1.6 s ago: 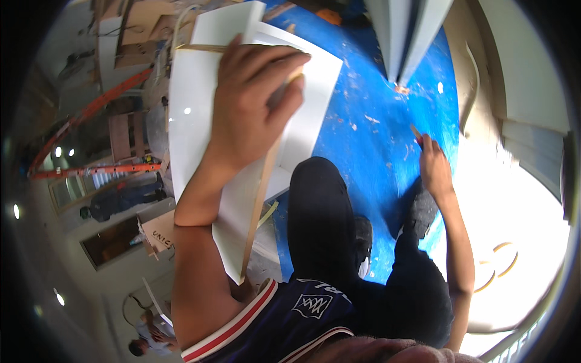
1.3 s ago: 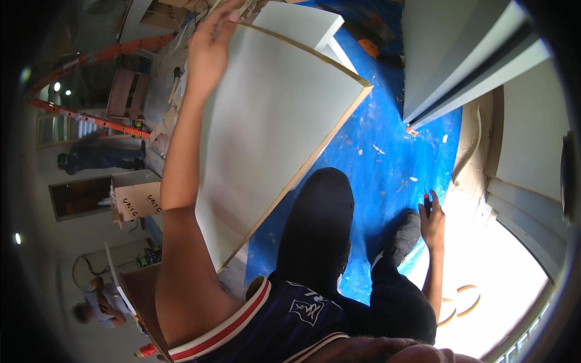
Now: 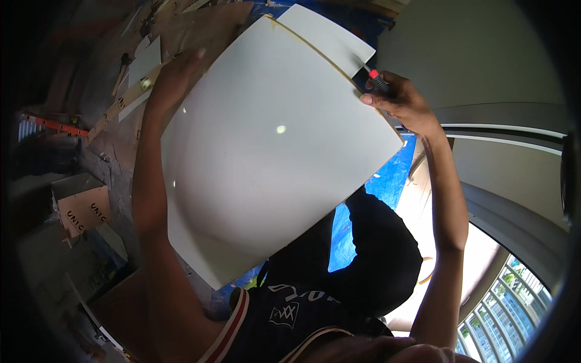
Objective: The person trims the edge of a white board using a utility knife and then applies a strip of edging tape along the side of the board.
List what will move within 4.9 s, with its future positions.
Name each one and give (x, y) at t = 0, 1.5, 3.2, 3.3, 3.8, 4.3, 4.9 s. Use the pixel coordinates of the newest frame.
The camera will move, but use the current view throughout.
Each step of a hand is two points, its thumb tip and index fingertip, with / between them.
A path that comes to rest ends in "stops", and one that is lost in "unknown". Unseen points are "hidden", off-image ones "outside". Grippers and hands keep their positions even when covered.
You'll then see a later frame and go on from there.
white laminated plywood board: (272, 150) (276, 187) (304, 162) (304, 162) (309, 166) (305, 167) (304, 170)
red and black utility knife: (379, 83) (375, 218) (367, 111) stops
left hand: (204, 54)/(202, 60) (362, 67)/(357, 61) (355, 83)/(331, 82) (354, 83)/(331, 83) (354, 84)/(336, 85) (351, 82)/(336, 83) (354, 83)/(340, 81)
right hand: (361, 98)/(370, 91) (358, 220)/(362, 210) (366, 115)/(366, 110) (366, 116)/(366, 110) (371, 118)/(365, 116) (369, 117)/(363, 120) (373, 118)/(363, 124)

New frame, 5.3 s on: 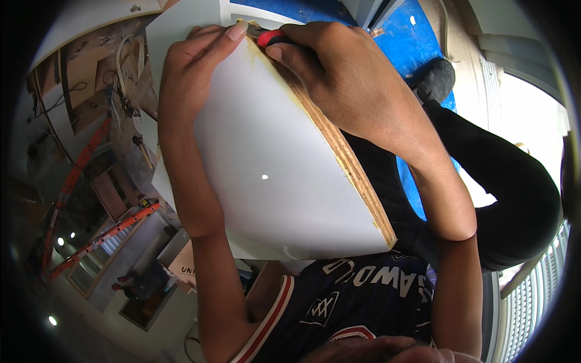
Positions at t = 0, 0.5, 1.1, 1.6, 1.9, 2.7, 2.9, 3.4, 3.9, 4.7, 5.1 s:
red and black utility knife: (281, 41) (280, 42) (273, 41) (272, 42) (272, 39) (282, 37) (283, 38) (287, 39) (338, 21) (278, 41) (274, 40)
left hand: (236, 25)/(239, 36) (227, 38)/(235, 39) (245, 41)/(235, 54) (245, 38)/(237, 55) (246, 37)/(235, 56) (255, 34)/(243, 54) (257, 33)/(248, 50) (261, 35)/(251, 44) (242, 32)/(245, 34) (244, 42)/(232, 54) (239, 38)/(230, 53)
right hand: (284, 49)/(296, 63) (282, 51)/(293, 53) (272, 49)/(289, 54) (272, 53)/(288, 57) (277, 51)/(294, 64) (287, 48)/(301, 61) (288, 48)/(300, 59) (288, 50)/(293, 49) (332, 28)/(340, 34) (277, 52)/(274, 30) (274, 53)/(275, 35)

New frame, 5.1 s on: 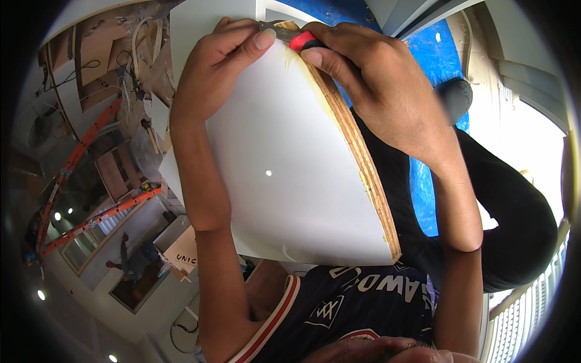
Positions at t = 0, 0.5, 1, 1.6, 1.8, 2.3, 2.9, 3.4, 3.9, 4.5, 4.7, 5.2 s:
white laminated plywood board: (286, 161) (288, 159) (289, 158) (289, 158) (291, 157) (289, 157) (291, 156) (292, 154) (294, 156) (296, 154) (293, 156) (289, 154)
red and black utility knife: (312, 44) (310, 46) (313, 46) (312, 45) (314, 44) (314, 44) (325, 41) (320, 41) (320, 42) (330, 36) (355, 20) (338, 11)
left hand: (275, 35)/(261, 48) (274, 33)/(265, 46) (259, 27)/(264, 35) (265, 26)/(268, 34) (268, 25)/(269, 34) (268, 25)/(266, 35) (265, 21)/(267, 36) (269, 21)/(269, 35) (272, 23)/(271, 35) (263, 12)/(268, 36) (247, 7)/(260, 26) (261, 16)/(283, 22)
right hand: (313, 58)/(313, 38) (313, 58)/(312, 40) (315, 60)/(317, 53) (314, 60)/(317, 57) (320, 57)/(320, 54) (323, 57)/(325, 50) (334, 53)/(333, 49) (330, 55)/(329, 50) (330, 56)/(331, 50) (336, 45)/(338, 42) (328, 25)/(324, 31) (307, 10)/(307, 24)

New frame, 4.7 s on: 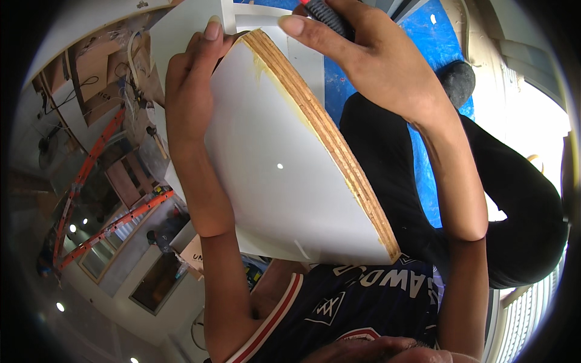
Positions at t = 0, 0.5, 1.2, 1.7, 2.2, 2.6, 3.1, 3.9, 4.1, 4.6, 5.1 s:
white laminated plywood board: (281, 162) (276, 161) (272, 174) (285, 170) (278, 173) (278, 172) (271, 182) (280, 144) (259, 135) (265, 144) (280, 258)
red and black utility knife: (325, 15) (312, 6) (370, 40) (355, 35) (308, 37) (312, 43) (406, 42) (298, 198) (307, 229) (296, 233) (296, 233)
strip of wood-coloured edging tape: hidden hidden hidden hidden hidden hidden hidden (545, 203) (545, 203) (545, 203) (544, 189)
left hand: (213, 21)/(237, 33) (227, 28)/(254, 28) (239, 28)/(260, 20) (263, 14)/(271, 5) (266, 50)/(261, 36) (260, 51)/(256, 35) (268, 39)/(274, 17) (198, 14)/outside (189, 22)/(215, 1) (240, 0)/outside (369, 236)/(379, 227)
right hand: (292, 28)/(296, 31) (275, 12)/(281, 25) (344, 23)/(335, 3) (315, 31)/(310, 7) (291, 38)/(278, 27) (311, 38)/(301, 28) (387, 47)/(391, 10) (281, 220)/(272, 200) (295, 266)/(286, 251) (523, 158)/(529, 158) (529, 159)/(530, 161)

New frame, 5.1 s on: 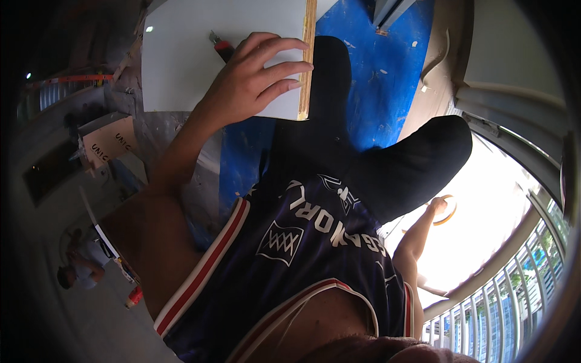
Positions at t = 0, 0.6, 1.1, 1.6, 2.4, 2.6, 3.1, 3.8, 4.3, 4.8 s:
white laminated plywood board: (218, 54) (208, 66) (208, 66) (208, 66) (251, 53) (247, 53) (251, 55) (252, 56) (257, 51) (245, 51)
strip of wood-coloured edging tape: (451, 211) (513, 227) (436, 34) (346, 36) (300, 39) (292, 38) (299, 47) (298, 43) (287, 39) (289, 32)
left hand: (290, 85)/(305, 70) (305, 128)/(301, 76) outside outside outside outside outside outside outside outside
right hand: (440, 197)/(440, 200) (488, 258)/(493, 250) (448, 174)/(449, 142) (396, 139)/(401, 112) (284, 114)/(305, 101) (282, 114)/(301, 102) (279, 114)/(299, 104) (290, 114)/(302, 104) (288, 115)/(297, 106) (287, 117)/(300, 94)

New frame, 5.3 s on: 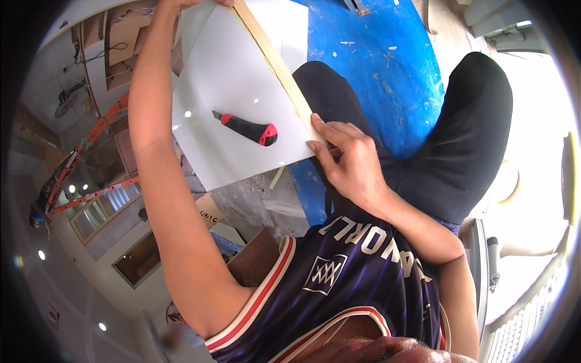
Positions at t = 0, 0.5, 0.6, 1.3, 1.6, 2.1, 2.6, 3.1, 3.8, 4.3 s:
white laminated plywood board: (238, 107) (235, 107) (233, 108) (228, 115) (232, 112) (230, 116) (227, 115) (231, 113) (253, 103) (247, 100)
strip of wood-coloured edging tape: (276, 65) (269, 63) (269, 63) (266, 73) (270, 71) (270, 83) (267, 83) (273, 82) (280, 65) (280, 65)
left hand: (225, 8)/outside (217, 12)/(229, 3) (215, 12)/(227, 3) (203, 12)/(216, 4) (215, 15)/(229, 2) (206, 17)/(219, 4) (204, 16)/(218, 2) (214, 17)/(229, 3) (192, 168)/(193, 169) (223, 161)/(224, 162)
right hand: (317, 146)/(315, 119) (307, 139)/(313, 118) (306, 139)/(313, 120) (301, 145)/(305, 128) (301, 141)/(306, 125) (296, 159)/(302, 128) (297, 159)/(301, 133) (299, 162)/(307, 128) (315, 7)/outside (278, 17)/outside

